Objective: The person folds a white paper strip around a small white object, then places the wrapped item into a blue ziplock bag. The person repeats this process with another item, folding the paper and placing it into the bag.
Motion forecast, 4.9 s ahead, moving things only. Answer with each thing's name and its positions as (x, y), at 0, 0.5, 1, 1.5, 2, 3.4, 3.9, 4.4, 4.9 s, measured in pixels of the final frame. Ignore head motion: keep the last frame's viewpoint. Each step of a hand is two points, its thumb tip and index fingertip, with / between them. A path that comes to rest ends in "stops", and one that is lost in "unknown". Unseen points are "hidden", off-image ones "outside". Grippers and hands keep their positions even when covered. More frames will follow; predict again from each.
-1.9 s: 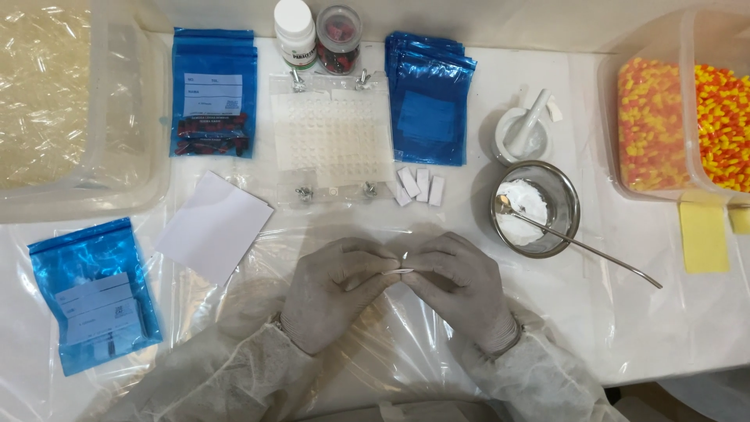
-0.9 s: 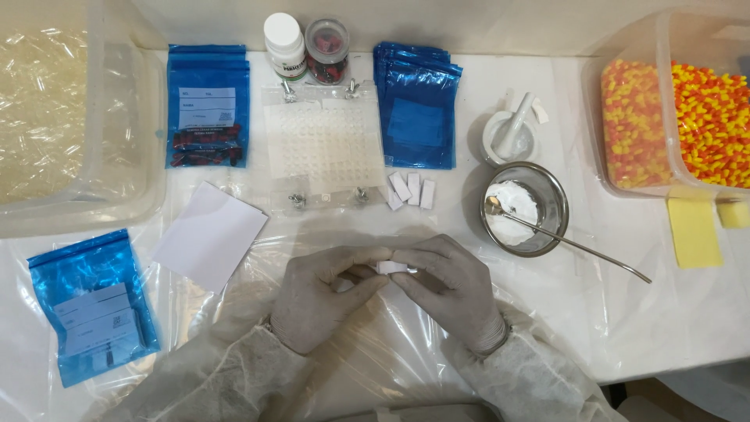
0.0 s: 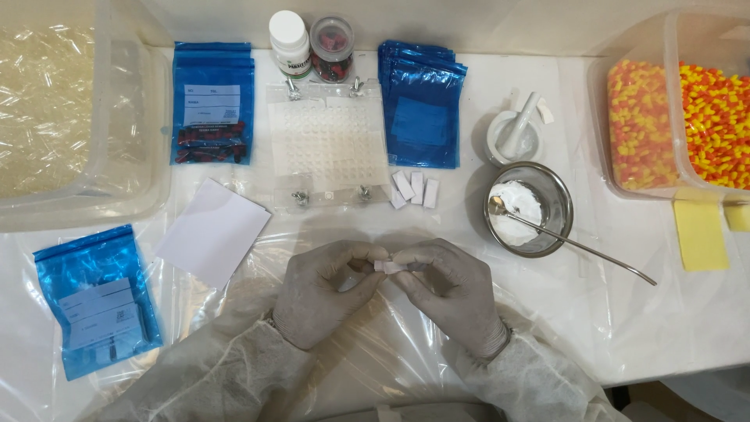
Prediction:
right hand: (390, 270)/(388, 265) (397, 268)/(396, 264) (405, 261)/(402, 266) (408, 263)/(403, 265) (398, 270)/(405, 270) (406, 264)/(402, 262) (388, 274)/(390, 266) (392, 280)/(391, 275) (395, 279)/(398, 274)

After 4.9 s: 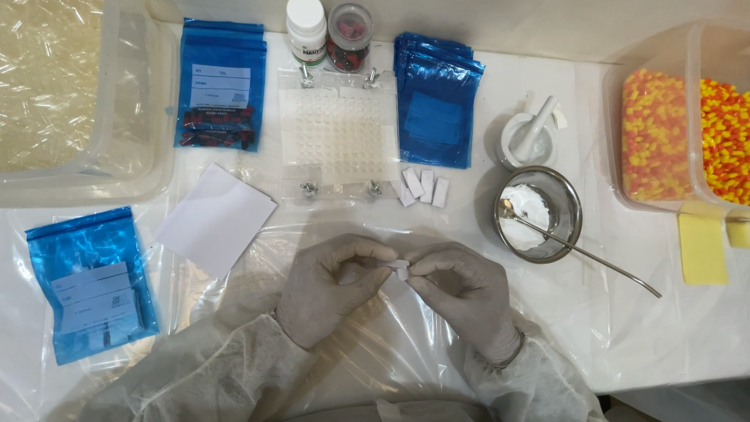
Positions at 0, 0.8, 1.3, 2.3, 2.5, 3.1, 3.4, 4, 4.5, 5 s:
left hand: (389, 271)/(394, 255) (390, 272)/(396, 257) (391, 269)/(394, 256) (392, 274)/(398, 262) (393, 277)/(399, 265) (398, 284)/(402, 275) (395, 279)/(400, 259) (394, 277)/(404, 266) (395, 279)/(397, 272) (392, 278)/(394, 279)
right hand: (406, 279)/(409, 273) (399, 285)/(409, 257) (406, 274)/(402, 271) (410, 273)/(407, 271) (410, 270)/(405, 265) (405, 279)/(407, 259) (405, 281)/(407, 263) (409, 281)/(408, 263) (407, 282)/(413, 270) (404, 286)/(408, 272)

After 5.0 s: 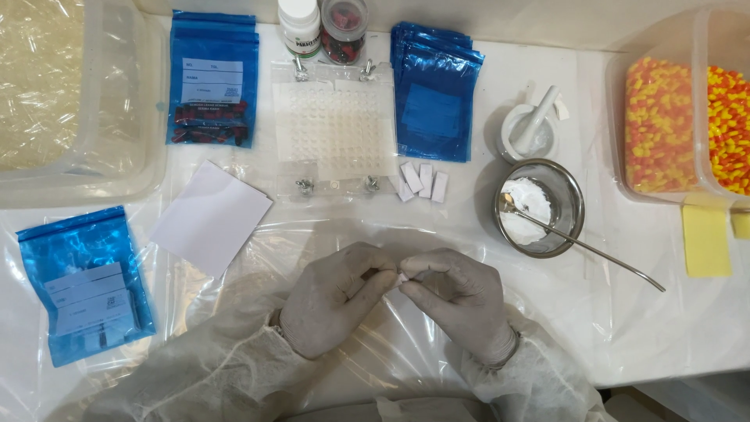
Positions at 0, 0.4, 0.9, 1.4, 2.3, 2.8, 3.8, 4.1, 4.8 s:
folded white paper packet: (401, 278) (402, 275) (398, 274) (399, 278) (446, 202) (428, 179) (433, 182) stops
blue ziplock bag: (436, 105) (436, 105) (436, 105) (436, 105) (436, 105) (436, 105) (449, 101) (448, 107) (420, 273)
left hand: (390, 276)/(392, 277) (398, 272)/(399, 281) (398, 276)/(396, 266) (399, 285)/(399, 261) (393, 281)/(393, 275) (399, 298)/(396, 286) (442, 153)/(452, 128) (450, 122)/(445, 126) (393, 253)/(406, 245)
right hand: (402, 284)/(406, 270) (406, 281)/(409, 264) (406, 285)/(400, 261) (404, 283)/(405, 249) (457, 212)/(458, 226) (428, 207)/(427, 190) (429, 282)/(462, 309) (426, 280)/(462, 304) (490, 283)/(474, 207)

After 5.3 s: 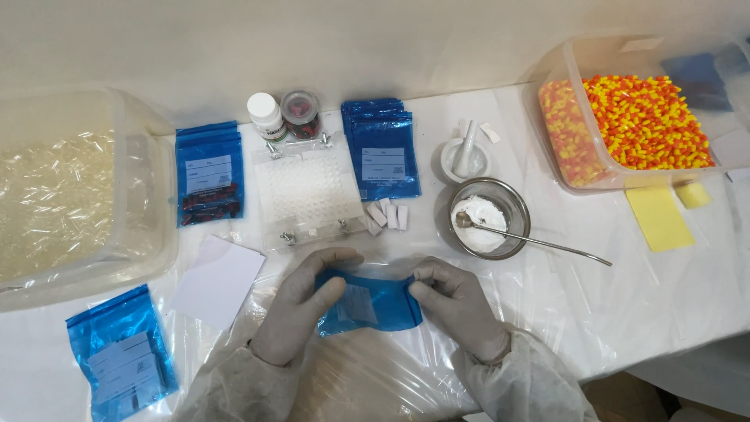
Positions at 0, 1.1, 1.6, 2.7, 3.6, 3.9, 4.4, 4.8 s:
folded white paper packet: (393, 217) (393, 217) (393, 217) (393, 217) (392, 221) (392, 223) (380, 263) hidden
blue ziplock bag: (368, 302) (379, 301) (358, 291) (366, 284) (350, 293) (346, 290) stops
left hand: (344, 277)/(355, 255) (384, 302)/(390, 295) (379, 292)/(355, 298) (385, 303)/(383, 261) (360, 286)/(327, 291) (358, 282)/(325, 288) (362, 286)/(333, 287) (349, 265)/(341, 278)
right hand: (411, 286)/(407, 285) (397, 290)/(402, 287) (371, 290)/(368, 273) (386, 295)/(396, 300) (390, 222)/(391, 228) (403, 224)/(400, 218) (385, 254)/(385, 257) (376, 284)/(368, 259)

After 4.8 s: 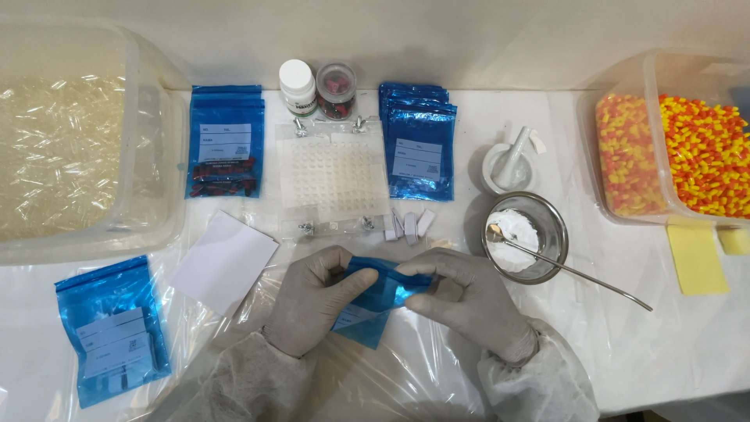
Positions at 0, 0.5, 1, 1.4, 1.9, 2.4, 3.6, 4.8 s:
blue ziplock bag: (375, 300) (366, 303) (363, 316) (363, 319) (363, 311) (364, 315) (364, 308) (400, 324)
folded white paper packet: (410, 227) (410, 227) (414, 223) (402, 238) (416, 241) (407, 266) hidden hidden
left hand: (374, 273)/(363, 285) (364, 269)/(364, 273) (371, 281)/(345, 289) (376, 289)/(345, 288) (371, 278)/(364, 276) (385, 278)/(380, 273) (380, 264)/(375, 264) (383, 302)/(378, 301)
right hand: (404, 302)/(398, 272) (451, 241)/(454, 205) (413, 240)/(408, 234) (415, 250)/(410, 227) (429, 252)/(428, 234) (423, 259)/(416, 253) (388, 281)/(392, 252) (385, 297)/(375, 287)

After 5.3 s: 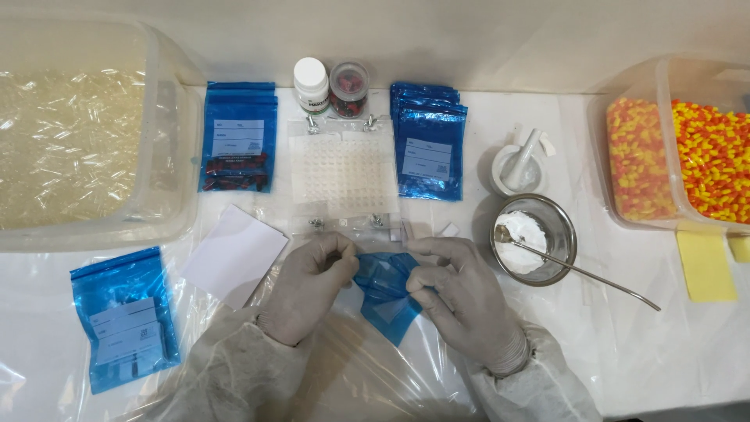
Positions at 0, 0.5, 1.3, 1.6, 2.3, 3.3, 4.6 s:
blue ziplock bag: (388, 294) (387, 316) (380, 329) (383, 335) (383, 340) (376, 340) (367, 336)
folded white paper packet: (448, 232) (448, 232) (444, 234) (438, 257) hidden hidden hidden
left hand: (351, 264)/(348, 274) (404, 312)/(414, 254) (395, 316)/(414, 286) (399, 318)/(419, 297) (402, 330)/(430, 298) (398, 340)/(428, 299) (369, 341)/(417, 300)
right hand: (422, 282)/(414, 287) (409, 281)/(406, 284) (444, 250)/(435, 244) (437, 256)/(442, 215) (396, 298)/(386, 262) (431, 238)/(431, 234) (371, 248)/(401, 208)

